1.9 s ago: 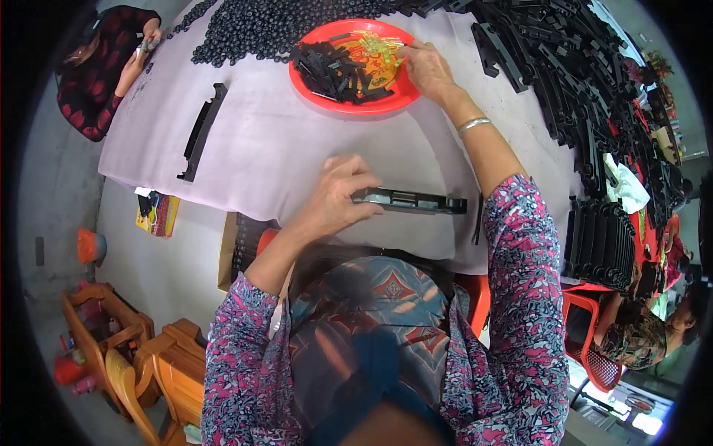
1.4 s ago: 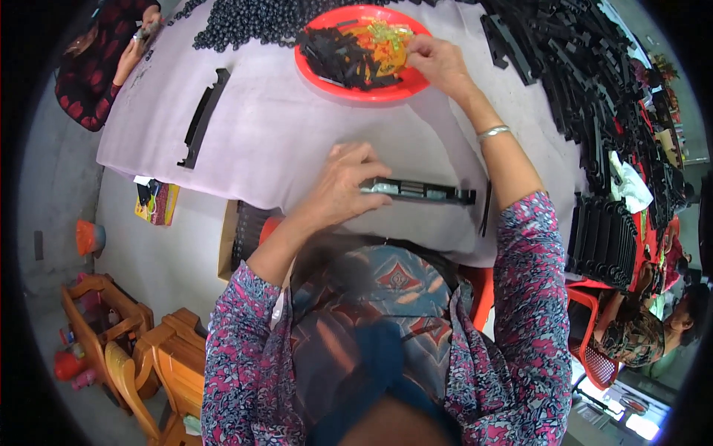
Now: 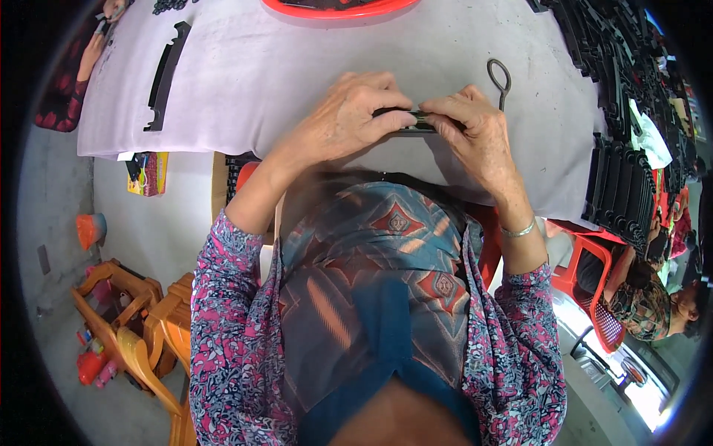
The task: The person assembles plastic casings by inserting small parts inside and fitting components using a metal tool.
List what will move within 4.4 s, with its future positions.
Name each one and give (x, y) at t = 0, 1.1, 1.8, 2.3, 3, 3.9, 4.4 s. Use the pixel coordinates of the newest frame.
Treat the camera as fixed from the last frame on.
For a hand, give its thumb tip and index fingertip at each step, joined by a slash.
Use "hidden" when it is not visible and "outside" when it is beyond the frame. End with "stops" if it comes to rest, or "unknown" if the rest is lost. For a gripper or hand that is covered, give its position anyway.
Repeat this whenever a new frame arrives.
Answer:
metal rod tool with loop handle: (501, 103) (503, 111) (502, 114) (535, 120) (508, 93) (482, 104) (501, 107)
left hand: (406, 123)/(403, 104) (411, 117)/(413, 109) (409, 139)/(411, 110) stops
right hand: (432, 121)/(427, 106) (500, 101)/(510, 89) (501, 109)/(508, 98) (556, 112)/(530, 83) (543, 63)/(507, 98) (503, 56)/(478, 110) (527, 59)/(504, 111)

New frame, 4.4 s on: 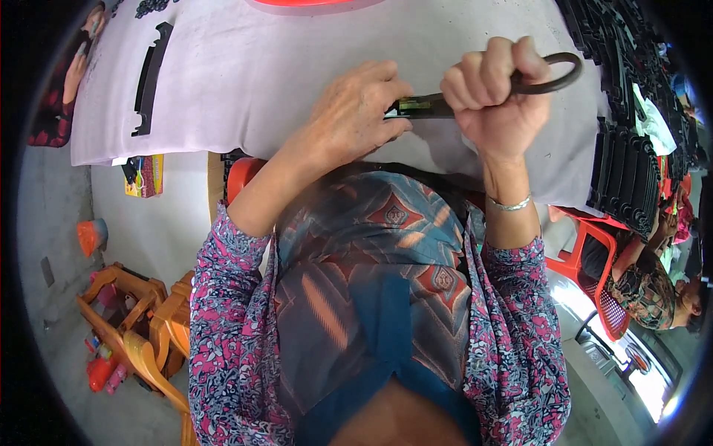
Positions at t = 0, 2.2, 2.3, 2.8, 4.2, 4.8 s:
metal rod tool with loop handle: (501, 89) (496, 48) (488, 47) (490, 51) stops
left hand: (405, 123)/(404, 96) (385, 128)/(388, 96) (385, 127)/(389, 96) (384, 127)/(388, 97) stops
right hand: (527, 38)/(505, 93) (476, 20)/(473, 35) (469, 24)/(470, 38) (468, 27)/(481, 32) outside outside

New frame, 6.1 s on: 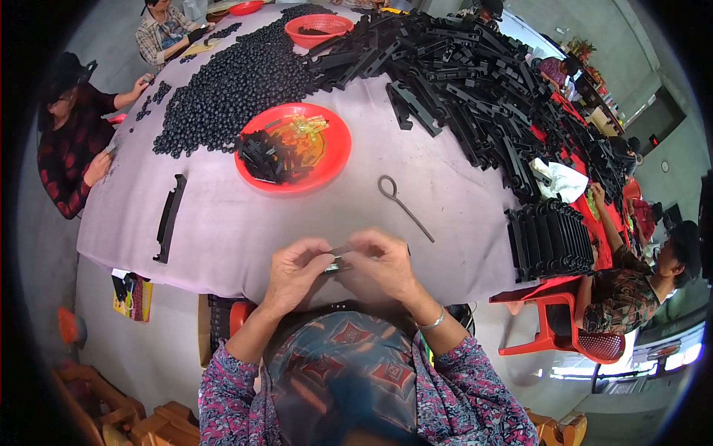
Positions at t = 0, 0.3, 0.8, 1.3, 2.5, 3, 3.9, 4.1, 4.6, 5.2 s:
long black plastic casing: (338, 264) (340, 264) (352, 262) (356, 261) (352, 267) (354, 265) (358, 262) (358, 262) (357, 256) (357, 256)
small black plastic cover strip: (341, 250) (343, 252) (366, 251) (371, 245) (359, 261) (359, 259) (359, 257) (360, 257) hidden hidden
left hand: (329, 258)/(331, 250) (336, 262)/(335, 256) (345, 273)/(341, 253) (341, 276)/(338, 252) (349, 277)/(344, 259) (348, 280)/(347, 258) (345, 284)/(352, 266) (345, 285)/(353, 266) (351, 285)/(361, 261) (346, 274)/(361, 257)
right hand: (346, 255)/(349, 242) (350, 252)/(352, 249) (368, 248)/(369, 253) (380, 238)/(383, 244) (371, 255)/(380, 261) (373, 251)/(380, 257) (373, 246)/(378, 254) (375, 248)/(378, 252) (369, 256)/(376, 250) (408, 210)/(415, 204)

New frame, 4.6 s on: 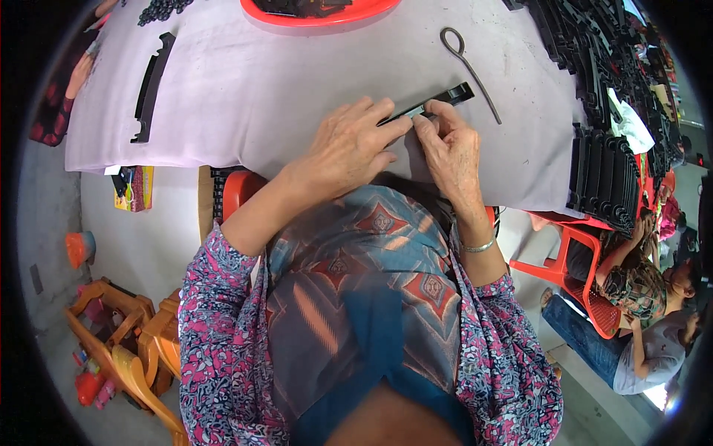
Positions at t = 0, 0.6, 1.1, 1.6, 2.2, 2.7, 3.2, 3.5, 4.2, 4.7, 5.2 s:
metal rod tool with loop handle: (470, 70) (470, 72) (481, 73) (486, 87) (468, 97) (486, 93) (489, 94) (487, 92) (480, 87) stops
left hand: (388, 152)/(407, 123) (383, 137)/(407, 118) (388, 140)/(403, 127) (391, 140)/(405, 124) (389, 144)/(407, 126) (387, 142)/(408, 125) (387, 140)/(405, 124) (380, 142)/(406, 126) (381, 137)/(405, 124) (390, 134)/(405, 123) (391, 131)/(404, 120)
right hand: (417, 119)/(425, 114) (475, 75)/(483, 71) (471, 71)/(473, 76) (492, 51)/(478, 86) (494, 76)/(460, 106) (525, 71)/(477, 102) (528, 73)/(481, 103) (527, 71)/(476, 101) (512, 61)/(471, 97) (508, 58)/(471, 94) (503, 56)/(467, 91)

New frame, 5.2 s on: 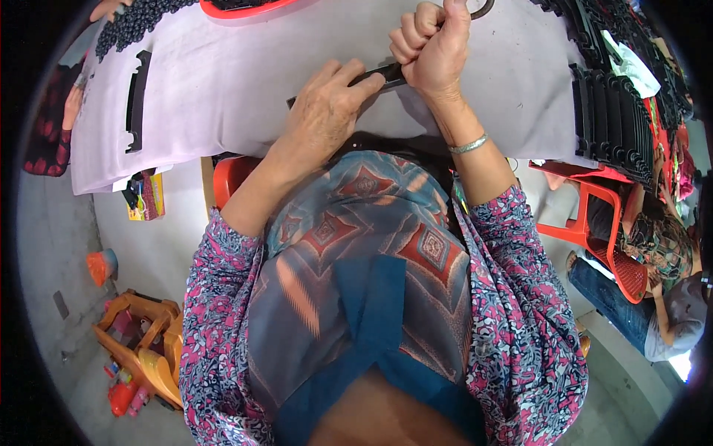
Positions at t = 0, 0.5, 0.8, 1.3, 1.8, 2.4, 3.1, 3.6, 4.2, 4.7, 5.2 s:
long black plastic casing: (367, 80) (368, 83) (363, 81) (356, 80) (360, 79) (374, 96) (372, 90) stops
metal rod tool with loop handle: (440, 30) (463, 28) (460, 34) (424, 81) (462, 59) (443, 22) (442, 25) (441, 28) (449, 29) (440, 28) (438, 25)
left hand: (366, 94)/(377, 81) (365, 97)/(374, 84) (344, 94)/(352, 79) (336, 75)/(363, 63) (378, 107)/(345, 40) (374, 126)/(372, 90) (374, 124)/(392, 96) (373, 118)/(392, 94) (370, 126)/(388, 108) (374, 123)/(380, 112) (369, 124)/(384, 113)
right hand: outside/(435, 40) outside/(467, 34) outside/(456, 49) (395, 54)/(413, 108) (476, 14)/(459, 58) outside/(447, 24) outside/(450, 26) outside/(448, 26) outside/(458, 33) outside/(448, 32) outside/(445, 30)

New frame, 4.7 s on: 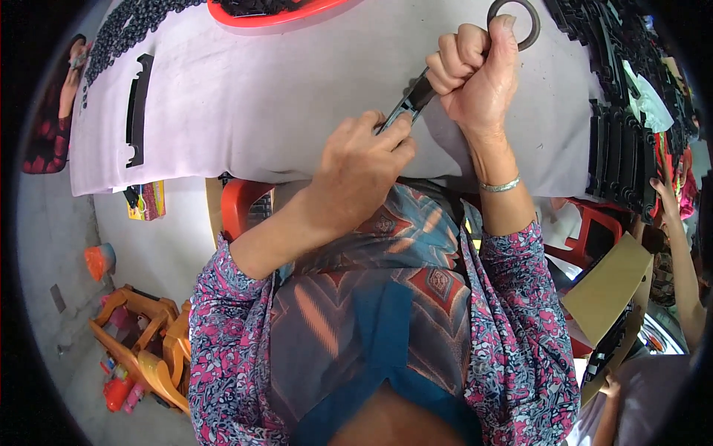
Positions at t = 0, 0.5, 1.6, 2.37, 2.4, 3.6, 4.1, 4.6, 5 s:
right hand: (509, 19)/(482, 67) (502, 17)/(477, 63) (510, 22)/(484, 66) (512, 21)/(485, 65) (512, 21)/(484, 65) (508, 18)/(487, 61) (503, 16)/(480, 61) (495, 14)/(474, 58) (491, 5)/(474, 53)

